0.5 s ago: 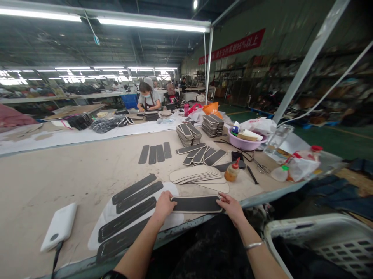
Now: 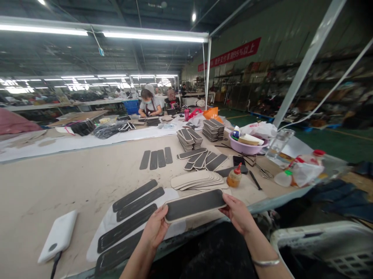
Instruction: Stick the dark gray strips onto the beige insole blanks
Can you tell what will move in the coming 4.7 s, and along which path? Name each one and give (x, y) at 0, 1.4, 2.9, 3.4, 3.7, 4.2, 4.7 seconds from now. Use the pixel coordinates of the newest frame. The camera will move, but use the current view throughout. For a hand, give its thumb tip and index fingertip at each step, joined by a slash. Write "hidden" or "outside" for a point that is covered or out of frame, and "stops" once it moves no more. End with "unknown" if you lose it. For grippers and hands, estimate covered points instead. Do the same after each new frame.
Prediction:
beige insole with dark gray strip: (195, 205) (196, 214) (195, 218) (196, 217) (195, 218) (196, 216) (197, 214)
left hand: (169, 207)/(171, 204) (172, 216)/(174, 214) (172, 216)/(175, 216) (173, 215)/(176, 215) (171, 215)/(175, 216) (169, 213)/(176, 216) (174, 217)/(177, 219)

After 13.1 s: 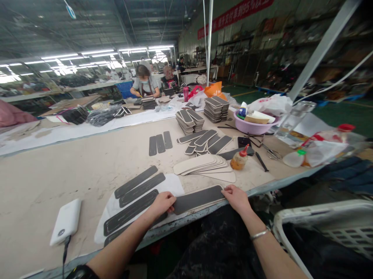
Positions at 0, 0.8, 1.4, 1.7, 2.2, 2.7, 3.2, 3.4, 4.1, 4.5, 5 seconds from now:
beige insole blank: (201, 207) (201, 207) (201, 207) (201, 207) (201, 207) (201, 207) (202, 200) (199, 200) stops
left hand: (174, 199)/(175, 203) (176, 198)/(176, 204) (177, 199)/(175, 204) (173, 198)/(172, 197) (138, 223)/(139, 224) (178, 215)/(179, 214) (175, 211)/(180, 209) (175, 211)/(180, 209) (176, 217)/(180, 208) (176, 199)/(177, 198) (178, 200)/(179, 194)
right hand: (224, 191)/(225, 191) (224, 190)/(225, 192) (223, 190)/(225, 192) (223, 191)/(225, 193) (223, 191)/(225, 193) (223, 191)/(226, 194) (228, 187)/(228, 186) (208, 199)/(208, 185) (213, 205)/(215, 188) (211, 204)/(215, 188) (201, 210)/(203, 192)

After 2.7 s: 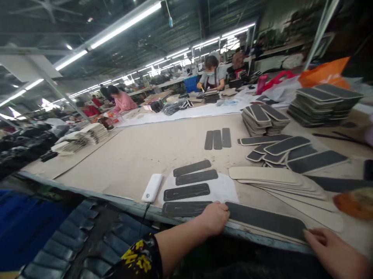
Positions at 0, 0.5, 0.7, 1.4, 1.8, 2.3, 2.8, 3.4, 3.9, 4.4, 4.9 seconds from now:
dark gray strip: (262, 220) (258, 217) (254, 215) (256, 215) (256, 214) (256, 214) (262, 218) (261, 210) (276, 137) (282, 143) (282, 143)
beige insole blank: (261, 230) (263, 222) (260, 220) (258, 218) (258, 217) (258, 216) (264, 220) (262, 211) (276, 138) (282, 144) (282, 144)
beige insole blank: (262, 174) (262, 174) (262, 174) (262, 174) (262, 174) (262, 174) (262, 174) (262, 174) (262, 174) (275, 173) (278, 187)
left hand: (228, 221)/(228, 220) (224, 215)/(229, 215) (224, 215)/(230, 216) (226, 222)/(231, 215) (230, 204)/(230, 204) (230, 206)/(232, 200) (233, 210)/(229, 207) (240, 196)/(232, 198) (278, 126)/(271, 131) (250, 186)/(255, 171) (256, 196)/(261, 180)
right hand: (302, 230)/(308, 236) (323, 231)/(319, 228) (279, 228)/(281, 210) (283, 239)/(290, 219) (281, 236)/(289, 218) (262, 235)/(269, 214) (315, 235)/(319, 223) (329, 228)/(316, 218) (316, 225)/(314, 219) (317, 224)/(314, 219) (325, 226)/(319, 218)

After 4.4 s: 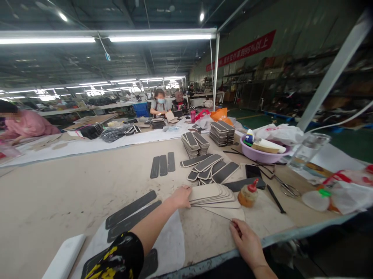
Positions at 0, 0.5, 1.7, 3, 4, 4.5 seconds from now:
dark gray strip: (155, 167) (155, 167) (154, 165) (187, 256) (201, 233) (203, 235)
beige insole blank: (203, 191) (202, 206) (200, 238) (198, 252) stops
left hand: (191, 210)/(193, 192) (193, 221)/(195, 201) (159, 180)/(157, 177) (152, 251)/(151, 254) (172, 228)/(172, 232) (173, 233)/(172, 223)
right hand: (233, 227)/(232, 222) (236, 226)/(234, 220) (223, 235)/(223, 223) (226, 245)/(220, 237) (229, 232)/(233, 234) (229, 233)/(233, 234)

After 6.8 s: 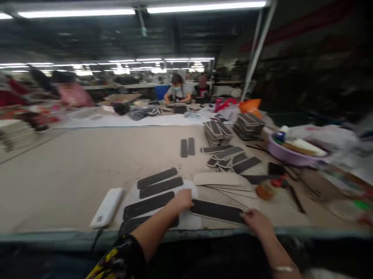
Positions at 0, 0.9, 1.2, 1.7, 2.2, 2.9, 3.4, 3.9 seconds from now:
beige insole blank: (216, 214) (231, 217) (230, 217) (230, 217) (231, 217) (227, 211) (229, 213) (235, 216)
right hand: (235, 204)/(238, 204) (243, 214)/(247, 218) (243, 214)/(246, 217) (243, 214)/(247, 218) (243, 214)/(247, 218) (243, 213)/(246, 218) (243, 214)/(247, 217) (239, 210)/(244, 201)

